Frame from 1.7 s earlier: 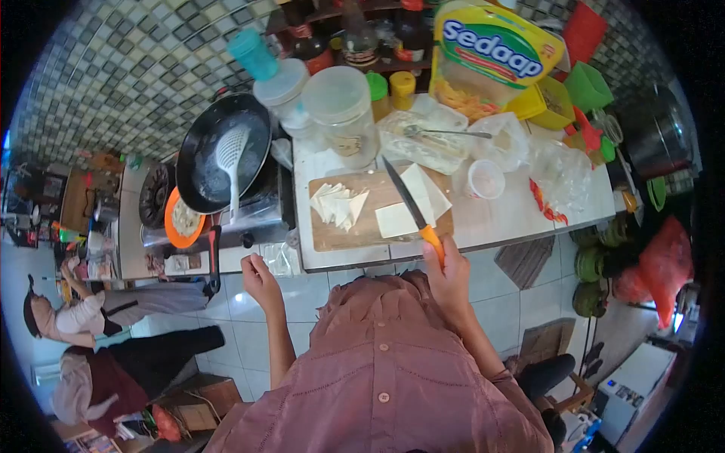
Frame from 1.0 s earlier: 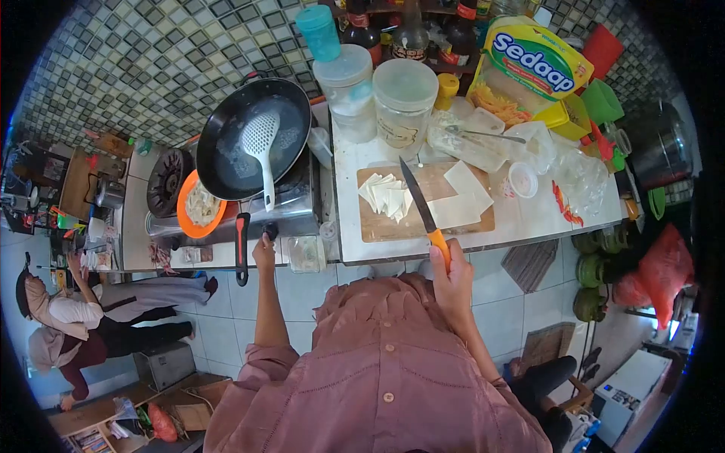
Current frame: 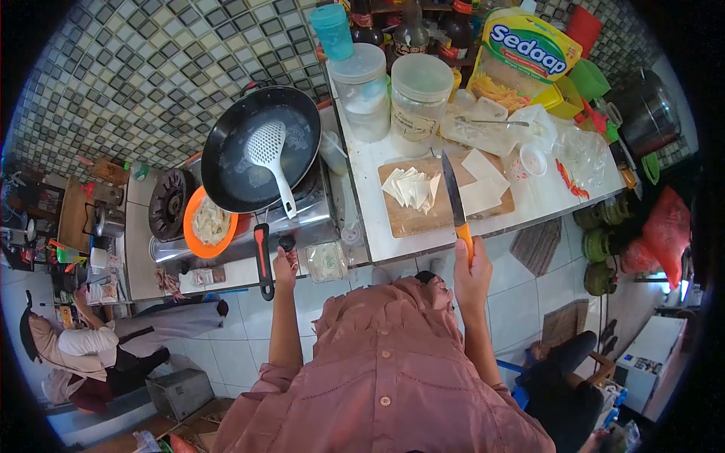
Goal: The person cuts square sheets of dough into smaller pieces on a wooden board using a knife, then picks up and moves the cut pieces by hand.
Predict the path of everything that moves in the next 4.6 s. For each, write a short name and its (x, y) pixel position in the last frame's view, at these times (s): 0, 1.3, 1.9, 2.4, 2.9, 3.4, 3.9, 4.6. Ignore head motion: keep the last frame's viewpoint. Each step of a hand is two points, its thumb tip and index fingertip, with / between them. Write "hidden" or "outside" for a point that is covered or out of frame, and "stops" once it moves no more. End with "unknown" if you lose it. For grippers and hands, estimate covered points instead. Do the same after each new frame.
knife with orange handle: (458, 207) (489, 210) (488, 213) (487, 211) (486, 214) (482, 204) (487, 213) (513, 197)
pale dough piece: (478, 197) (478, 197) (478, 197) (478, 197) (478, 197) (478, 197) (478, 197) (490, 215)
black stove knob: (287, 242) (303, 241) stops
left hand: (277, 245)/(291, 250) (475, 223)/(471, 193) (461, 242)/(454, 214) (476, 210)/(473, 188) (476, 210)/(472, 188) (476, 211)/(472, 189) (479, 221)/(475, 190) (501, 211)/(492, 207)
right hand: (460, 240)/(461, 250) (489, 246)/(496, 250) (493, 247)/(499, 246) (491, 248)/(498, 247) (490, 246)/(498, 246) (487, 237)/(496, 238) (495, 244)/(502, 245) (503, 224)/(502, 227)

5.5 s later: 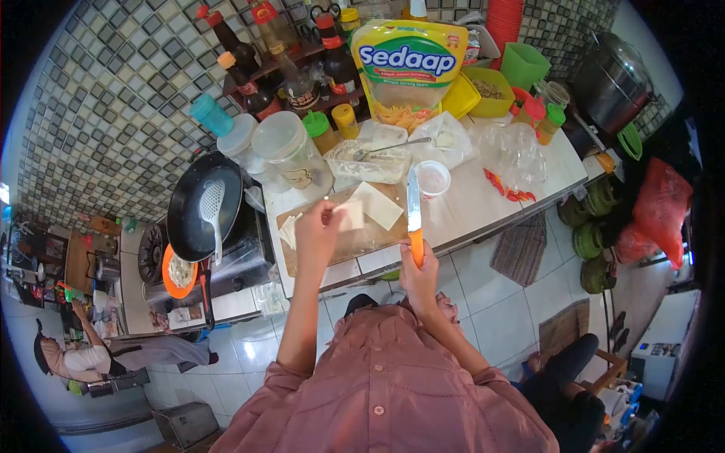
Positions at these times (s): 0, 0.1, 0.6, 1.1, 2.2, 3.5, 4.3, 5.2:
knife with orange handle: (415, 217) (415, 216) (433, 217) (423, 223) (385, 240) (393, 256) (417, 255) (434, 244)
pale dough piece: (349, 215) (335, 211) stops
pale dough piece: (378, 205) (378, 205) (382, 208) (378, 226) (376, 225) (376, 225) (376, 225) (398, 225)
left hand: (345, 216)/(337, 212) (324, 210)/(310, 199) (376, 204)/(359, 185) (361, 230)/(353, 216) (375, 263)/(367, 238) (377, 244)/(365, 220) (371, 254)/(369, 232) (401, 236)/(388, 214)
right hand: (403, 246)/(402, 244) (405, 245)/(404, 244) (421, 244)/(421, 249) (414, 251)/(414, 257) (394, 275)/(404, 274) (402, 290)/(414, 291) (423, 284)/(431, 288) (436, 284)/(442, 288)

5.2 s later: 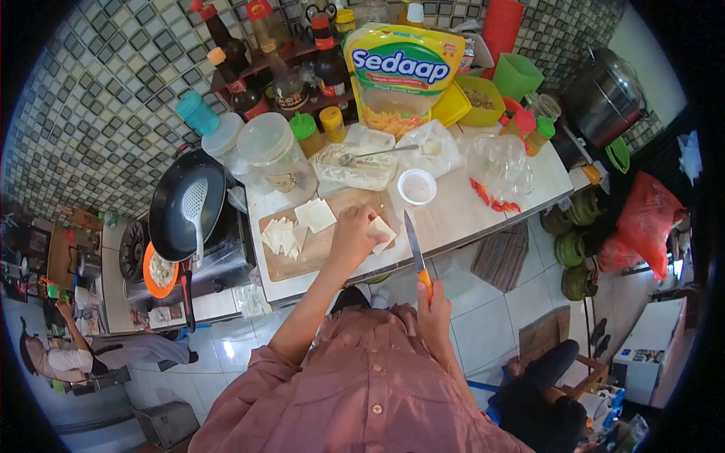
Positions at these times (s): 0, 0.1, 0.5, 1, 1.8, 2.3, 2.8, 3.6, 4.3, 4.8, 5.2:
knife with orange handle: (418, 254) (416, 254) (415, 249) (407, 237) (323, 231) (341, 255) (328, 266) (402, 246) (488, 266) (441, 278) (399, 269)
pale dough piece: (382, 233) (382, 234) (371, 230) (323, 211) stops
pale dough sheet: hidden hidden hidden hidden hidden hidden hidden (247, 297) (224, 312) (332, 234) (349, 228)
left hand: (384, 244)/(373, 222) (385, 237)/(373, 216) (368, 221)/(362, 217) (257, 236)/(258, 235) (273, 312)/(268, 303) (269, 297)/(253, 290) (269, 298)/(258, 292) (260, 298)/(258, 299) (204, 308)/(206, 305) (314, 233)/(296, 214) (335, 248)/(323, 228)
right hand: (419, 293)/(424, 297) (420, 281)/(427, 285) (419, 279)/(423, 283) (412, 268)/(418, 272) (332, 266)/(336, 266) (343, 289)/(346, 289) (335, 299)/(337, 298) (396, 283)/(401, 283) (470, 298)/(470, 300) (429, 311)/(433, 310) (398, 301)/(402, 301)

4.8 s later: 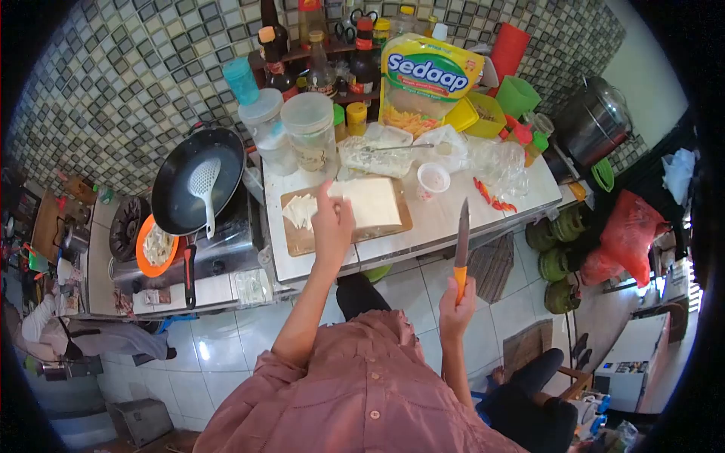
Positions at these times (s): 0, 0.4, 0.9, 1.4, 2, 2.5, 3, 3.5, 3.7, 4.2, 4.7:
knife with orange handle: (462, 249) (421, 244) (401, 233) (389, 230) (388, 228) (388, 226) (386, 221) (384, 218) (382, 215) (382, 210) (380, 199)
left hand: (348, 202)/(332, 183) (360, 224)/(350, 204) (370, 226)/(363, 206) (373, 219)/(368, 196) (355, 211)/(349, 188) (375, 211)/(370, 189) (373, 213)/(368, 194) stops
right hand: (452, 279)/(454, 280) (420, 273)/(423, 275) (404, 258)/(409, 259) (394, 256)/(401, 254) (392, 258)/(398, 256) (389, 259)/(397, 261) (387, 253)/(396, 257) (386, 247)/(395, 252) (385, 243)/(394, 247) (383, 239)/(393, 241) (382, 225)/(393, 227)

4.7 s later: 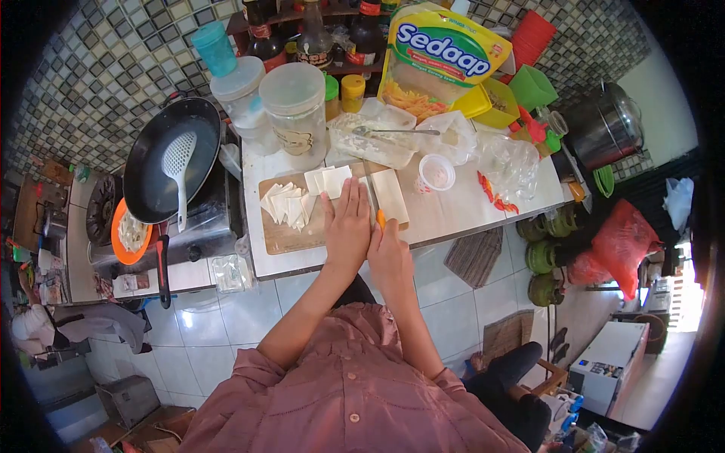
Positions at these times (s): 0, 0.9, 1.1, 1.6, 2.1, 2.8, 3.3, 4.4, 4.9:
knife with orange handle: (374, 195) (413, 253) (413, 257) (409, 263) (408, 256) (372, 245) (370, 247) (362, 223) (372, 252)
pale dough sheet: (369, 204) (369, 204) (366, 225) (369, 239) (368, 231) (364, 226) stops
left hand: (366, 215)/(361, 186) (368, 208)/(363, 176) (370, 213)/(358, 180) (371, 216)/(362, 203) (345, 222)/(341, 201) (352, 265)/(351, 233) (349, 280)/(343, 247) (353, 236)/(349, 208) (353, 236)/(348, 209)
right hand: (375, 226)/(387, 228) (416, 289)/(421, 297) (417, 291)/(422, 298) (413, 294)/(419, 300) (413, 293)/(418, 296) (378, 281)/(386, 282) (374, 282)/(383, 282) (366, 260)/(378, 262) (378, 288)/(387, 290)

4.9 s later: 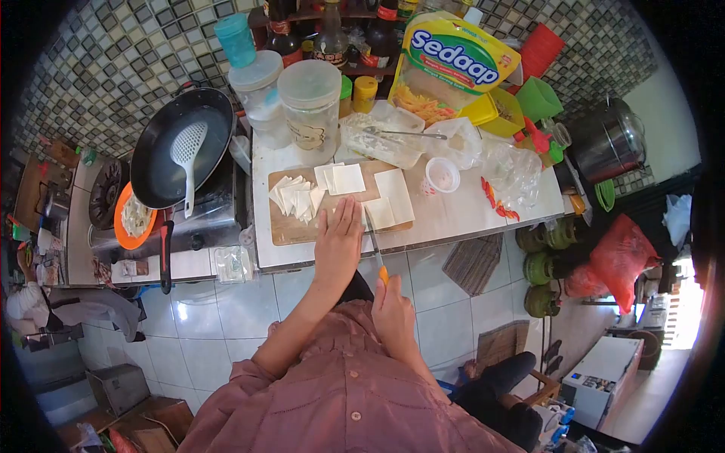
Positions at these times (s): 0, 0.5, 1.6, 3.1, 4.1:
knife with orange handle: (376, 248) (408, 247) (423, 235) (426, 252) (409, 247)
pale dough sheet: (375, 214) (375, 214) (388, 219) (339, 180) (339, 180)
pale dough strip: (395, 196) (395, 196) (395, 196) (399, 203) (379, 215)
left hand: (358, 231)/(355, 204) (355, 241)/(357, 225) (386, 217)/(383, 207) (401, 202)/(396, 171) (354, 215)/(350, 206)
right hand: (380, 283)/(389, 286) (409, 283)/(412, 290) (410, 256)/(408, 264) (415, 277)/(414, 285) (402, 275)/(405, 276)

